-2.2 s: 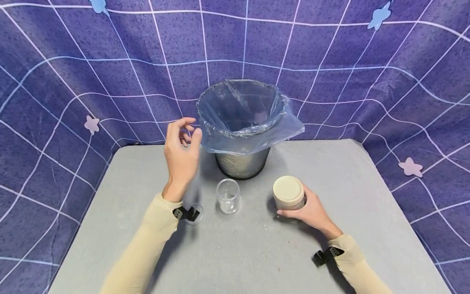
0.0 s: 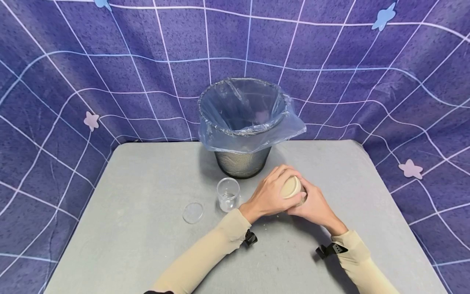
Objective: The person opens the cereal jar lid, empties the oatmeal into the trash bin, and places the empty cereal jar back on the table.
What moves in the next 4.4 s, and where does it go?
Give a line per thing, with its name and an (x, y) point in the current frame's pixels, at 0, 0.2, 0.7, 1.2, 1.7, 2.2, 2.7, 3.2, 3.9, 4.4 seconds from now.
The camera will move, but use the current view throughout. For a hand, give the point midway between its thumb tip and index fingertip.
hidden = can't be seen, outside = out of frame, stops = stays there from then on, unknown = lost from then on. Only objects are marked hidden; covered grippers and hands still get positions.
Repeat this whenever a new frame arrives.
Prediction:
left hand: (297, 187) (296, 186) (297, 185) (296, 183) (293, 178) (294, 182) (298, 192) (297, 187) (289, 178) (287, 178)

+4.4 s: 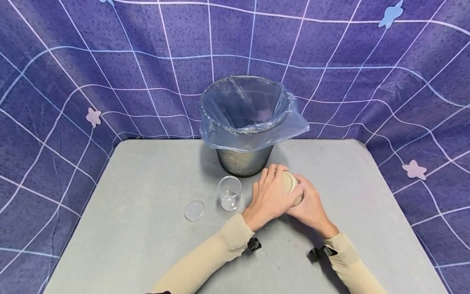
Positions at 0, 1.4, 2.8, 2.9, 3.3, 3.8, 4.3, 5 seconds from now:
clear cereal jar: (294, 193) (301, 207) (298, 200) (298, 200) (298, 200) (298, 199) (305, 197) (314, 193)
beige round jar lid: (285, 183) (295, 200) (290, 190) (290, 190) (290, 190) (287, 185) (282, 183) (278, 188)
left hand: (290, 177) (304, 204) (297, 188) (297, 188) (297, 187) (294, 182) (286, 177) (282, 185)
right hand: (280, 191) (285, 208) (281, 197) (281, 197) (281, 198) (282, 198) (291, 198) (301, 193)

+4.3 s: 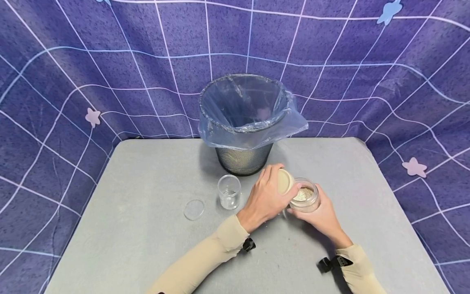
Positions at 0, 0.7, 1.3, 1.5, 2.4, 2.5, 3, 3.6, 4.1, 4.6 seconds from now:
clear cereal jar: (304, 196) (313, 191) (317, 186) (317, 185) (315, 186) (315, 185) (317, 184) (322, 181) (323, 178) (325, 176)
beige round jar lid: (281, 181) (277, 187) (280, 196) (279, 196) (279, 199) stops
left hand: (285, 176) (281, 184) (283, 195) (283, 196) (283, 200) (284, 201) (286, 199) (292, 174) (287, 131) (263, 103)
right hand: (290, 197) (300, 192) (303, 187) (303, 187) (302, 187) (302, 187) (303, 185) (308, 182) (308, 180) (311, 178)

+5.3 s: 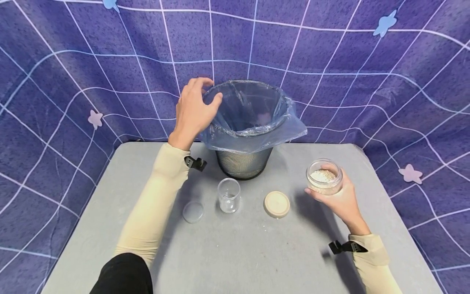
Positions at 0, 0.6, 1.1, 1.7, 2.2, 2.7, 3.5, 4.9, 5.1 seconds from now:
clear cereal jar: (324, 177) (323, 179) (323, 179) (321, 178) (320, 171) (317, 148) (308, 108) (273, 85) (271, 85)
left hand: (212, 89) (200, 95) (200, 104) stops
right hand: (310, 179) (309, 180) (308, 181) (306, 179) (306, 172) (304, 151) (295, 114) (266, 89) (265, 89)

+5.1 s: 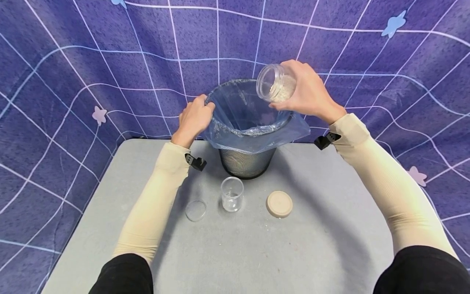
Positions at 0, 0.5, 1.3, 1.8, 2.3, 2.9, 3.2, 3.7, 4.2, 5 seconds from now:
clear cereal jar: (277, 84) (271, 87) (264, 88) stops
right hand: (271, 88) (267, 91) (261, 91) (260, 91) (260, 91) (263, 91) stops

